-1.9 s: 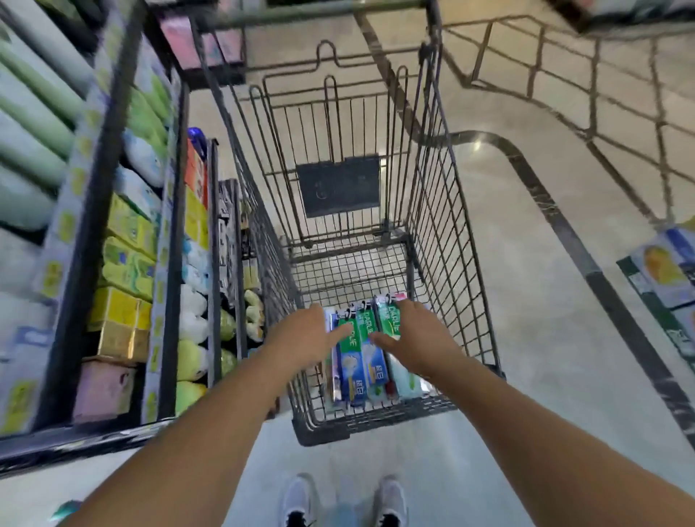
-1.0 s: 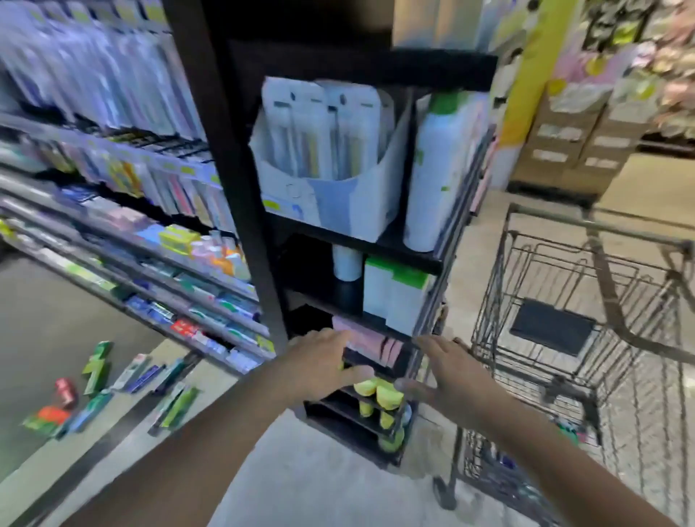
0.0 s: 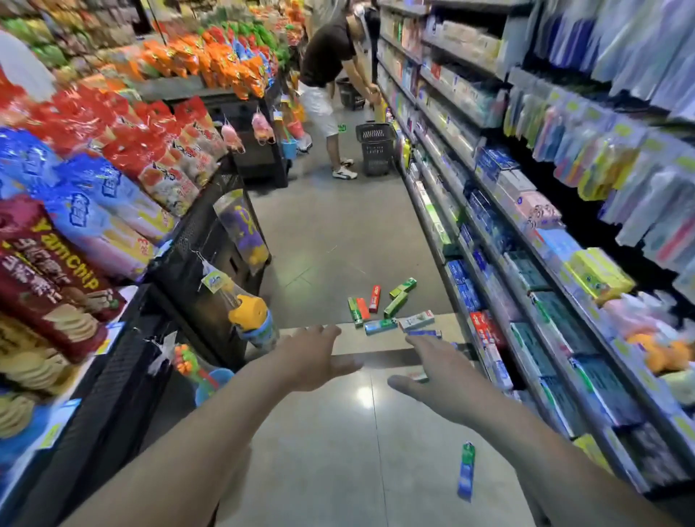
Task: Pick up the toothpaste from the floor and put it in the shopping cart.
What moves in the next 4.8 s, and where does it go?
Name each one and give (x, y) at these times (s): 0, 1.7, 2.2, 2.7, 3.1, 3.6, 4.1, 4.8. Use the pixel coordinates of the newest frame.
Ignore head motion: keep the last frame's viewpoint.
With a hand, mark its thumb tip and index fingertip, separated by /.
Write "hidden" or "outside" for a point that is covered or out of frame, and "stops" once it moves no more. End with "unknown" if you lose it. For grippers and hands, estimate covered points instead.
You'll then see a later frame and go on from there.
dark green Darlie toothpaste box: (355, 312) (355, 312) (355, 312) (354, 315) (350, 291) (361, 192) (406, 161) (546, 374)
blue and green Darlie toothpaste box: (380, 325) (380, 325) (380, 325) (379, 324) (377, 304) (391, 205) (429, 171) (547, 461)
left hand: (361, 359)/(337, 329) (352, 211)/(345, 214) (362, 282)/(353, 286) (360, 308)/(351, 310) (357, 286)/(351, 284) (370, 188)/(367, 183) (416, 158)/(418, 149) (564, 380)/(599, 370)
right hand: (387, 375)/(405, 332) (358, 202)/(370, 213) (374, 287)/(385, 293) (377, 318)/(391, 321) (375, 301)/(385, 299) (384, 204)/(400, 201) (425, 169)/(447, 162) (543, 435)/(610, 494)

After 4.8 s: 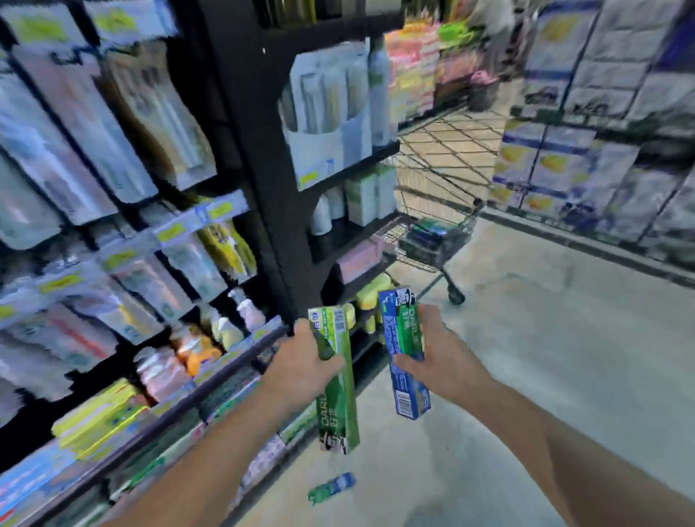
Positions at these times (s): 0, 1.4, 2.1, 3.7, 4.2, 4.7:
dark green Darlie toothpaste box: (335, 378) (473, 187) (434, 198) hidden hidden hidden
blue and green Darlie toothpaste box: (404, 353) (502, 178) (445, 186) hidden hidden hidden
left hand: (345, 356)/(319, 341) (478, 174)/(467, 165) (434, 185)/(417, 187) (437, 233)/(412, 266) (536, 459)/outside outside
right hand: (395, 357)/(409, 313) (496, 177)/(505, 162) (443, 186)/(443, 179) unknown

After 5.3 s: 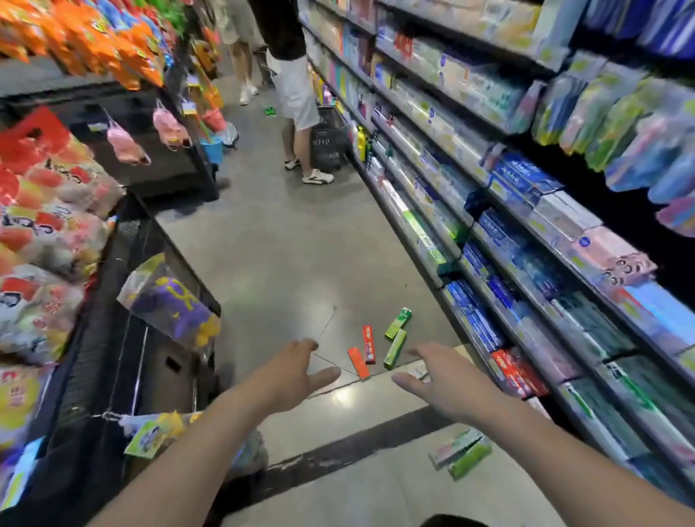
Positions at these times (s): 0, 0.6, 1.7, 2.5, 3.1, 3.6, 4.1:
orange toothpaste box: (358, 363) (358, 363) (357, 354) (399, 202) outside hidden hidden
light green toothpaste box: (395, 348) (395, 348) (395, 345) (442, 229) outside hidden hidden
left hand: (338, 370)/(315, 343) (374, 275)/(360, 273) (365, 355)/(349, 340) (404, 213)/(419, 180) outside unknown
right hand: (390, 373)/(404, 354) (397, 274)/(409, 273) (391, 355)/(402, 348) (423, 243)/(443, 239) outside unknown

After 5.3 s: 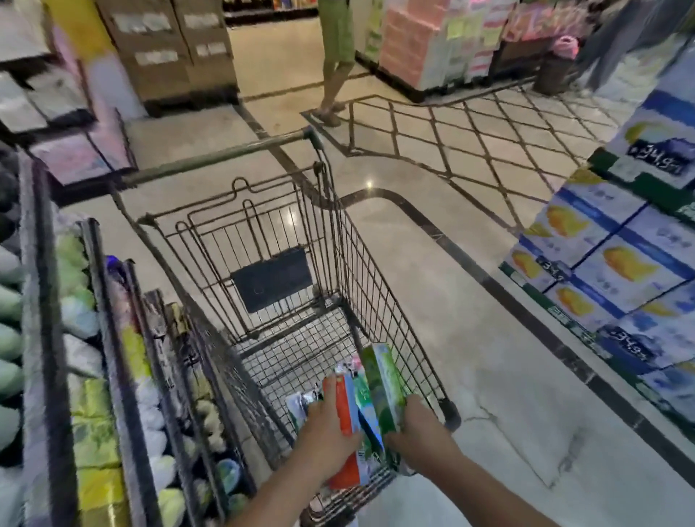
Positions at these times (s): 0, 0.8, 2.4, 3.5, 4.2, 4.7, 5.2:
orange toothpaste box: (349, 426) (333, 421) hidden hidden hidden hidden hidden
light green toothpaste box: (388, 404) (375, 389) hidden hidden hidden hidden hidden
left hand: (365, 438)/(337, 367) (353, 423)/(312, 390) unknown
right hand: (395, 433)/(401, 417) (379, 402)/(384, 397) unknown

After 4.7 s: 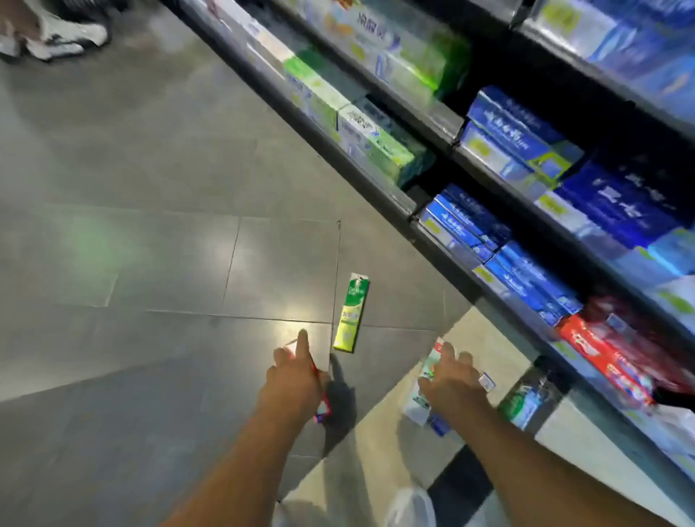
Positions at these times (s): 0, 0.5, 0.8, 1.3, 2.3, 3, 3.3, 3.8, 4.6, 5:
red toothpaste box: (313, 381) (312, 371) (321, 312) hidden hidden hidden hidden hidden hidden hidden
white toothpaste box: (426, 382) (425, 375) (462, 333) hidden hidden hidden hidden hidden hidden hidden
left hand: (325, 373)/(302, 330) (323, 370)/(307, 344) (340, 328)/(315, 252) unknown
right hand: (420, 383)/(443, 351) (415, 374)/(439, 347) (441, 351)/(490, 282) unknown

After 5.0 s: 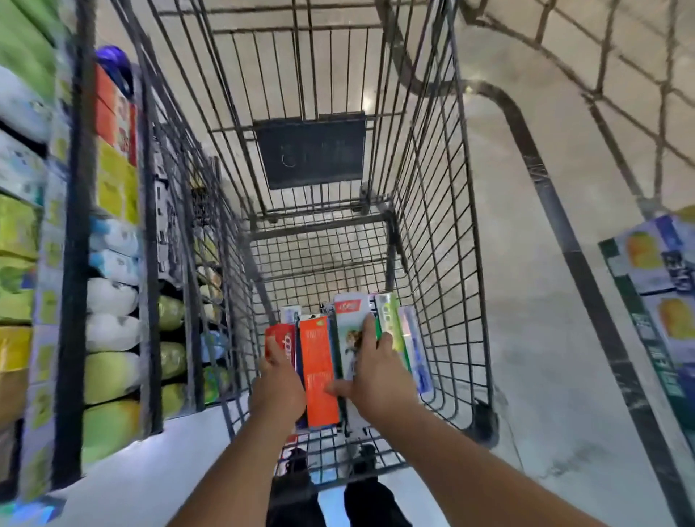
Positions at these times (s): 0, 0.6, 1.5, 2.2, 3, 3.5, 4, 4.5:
red toothpaste box: (282, 369) (278, 414) hidden hidden hidden hidden hidden hidden
left hand: (285, 394)/(263, 336) (297, 380)/(279, 353) unknown
right hand: (326, 384)/(371, 311) (357, 394)/(391, 319) unknown

